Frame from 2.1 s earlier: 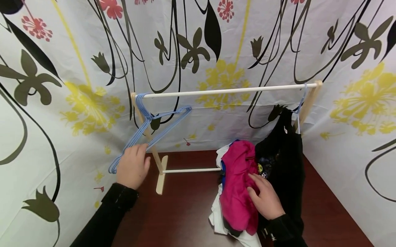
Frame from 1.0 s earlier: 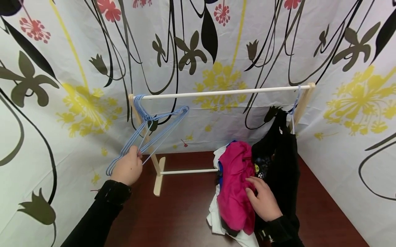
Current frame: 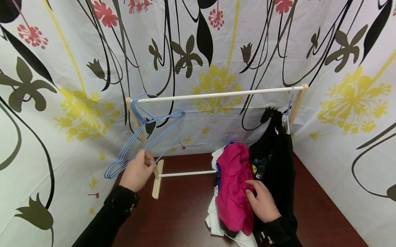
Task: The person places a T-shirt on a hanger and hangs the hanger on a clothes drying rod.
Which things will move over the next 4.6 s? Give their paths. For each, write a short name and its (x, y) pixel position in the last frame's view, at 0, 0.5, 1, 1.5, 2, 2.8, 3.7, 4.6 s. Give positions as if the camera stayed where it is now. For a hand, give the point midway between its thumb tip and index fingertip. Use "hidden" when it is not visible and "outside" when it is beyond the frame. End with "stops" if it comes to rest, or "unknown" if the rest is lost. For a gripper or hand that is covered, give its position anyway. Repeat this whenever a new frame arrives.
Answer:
light blue wire hanger: (166, 132) (187, 146) (199, 154) (198, 155) (198, 155) (202, 158) stops
left hand: (153, 163) (169, 179) (184, 185) (185, 185) (185, 187) (186, 190) stops
right hand: (249, 186) (247, 186) (229, 174) (223, 163) (227, 159) (243, 150) (240, 140) (243, 140)

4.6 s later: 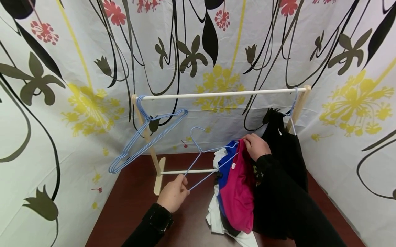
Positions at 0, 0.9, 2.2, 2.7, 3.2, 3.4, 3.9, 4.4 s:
light blue wire hanger: (208, 158) (215, 153) (218, 154) (222, 152) (221, 156) (222, 157) (227, 152) (233, 147)
left hand: (190, 189) (197, 182) (200, 180) (206, 178) (210, 180) (213, 181) (214, 174) (224, 188)
right hand: (245, 140) (236, 141) (235, 141) (229, 143) (228, 150) (227, 148) (232, 141) (239, 138)

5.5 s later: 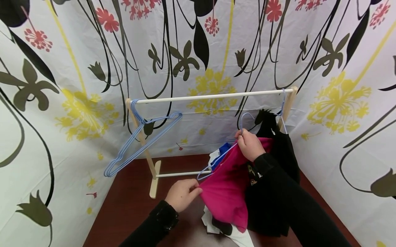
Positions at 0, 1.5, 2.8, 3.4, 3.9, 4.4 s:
light blue wire hanger: (233, 148) (222, 152) (219, 156) (223, 158) (228, 158) (232, 153)
left hand: (203, 192) (218, 169) (214, 174) (215, 178) (216, 185) (224, 182)
right hand: (241, 136) (222, 151) (230, 148) (243, 145) (249, 145) (254, 135)

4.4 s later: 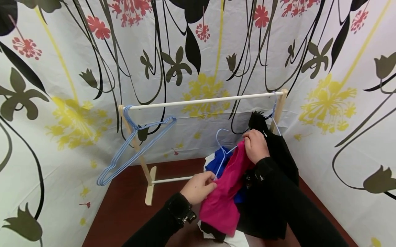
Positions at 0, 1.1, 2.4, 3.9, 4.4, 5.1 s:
light blue wire hanger: (226, 155) (246, 134) (255, 130) (255, 125) stops
pink sleeveless top: (226, 188) (239, 163) (248, 159) stops
left hand: (219, 185) (251, 162) (263, 152) (174, 173) (126, 153) (128, 164)
right hand: (248, 137) (247, 118) (255, 120) (231, 174) (234, 177) (235, 177)

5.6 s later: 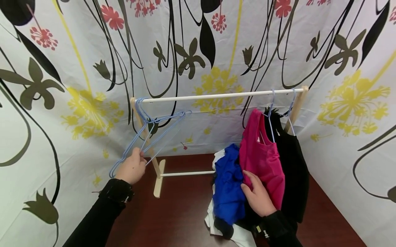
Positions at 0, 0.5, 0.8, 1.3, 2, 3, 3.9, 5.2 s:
light blue wire hanger: (160, 133) (160, 126) (168, 134) (188, 143) (194, 153) (201, 160) (201, 163) (203, 163)
left hand: (144, 158) (151, 156) (159, 162) (172, 176) (181, 184) (187, 190) (183, 191) (188, 192)
right hand: (246, 178) (246, 179) (245, 179) (236, 176) (218, 162) (232, 162) (240, 145) (233, 146)

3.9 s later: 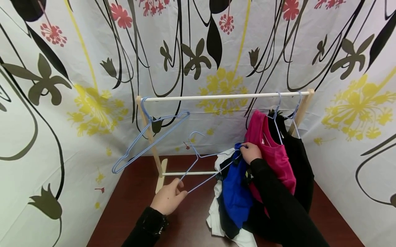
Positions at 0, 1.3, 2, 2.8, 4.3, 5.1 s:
light blue wire hanger: (205, 163) (208, 163) (212, 160) (217, 158) (222, 159) (229, 157)
royal blue shirt: (236, 188) (235, 188) (232, 187) (230, 189) (233, 190) (225, 190)
left hand: (187, 191) (192, 192) (198, 187) (206, 187) (220, 197) (200, 200)
right hand: (244, 146) (237, 147) (222, 148) (218, 154) (226, 147) (234, 146)

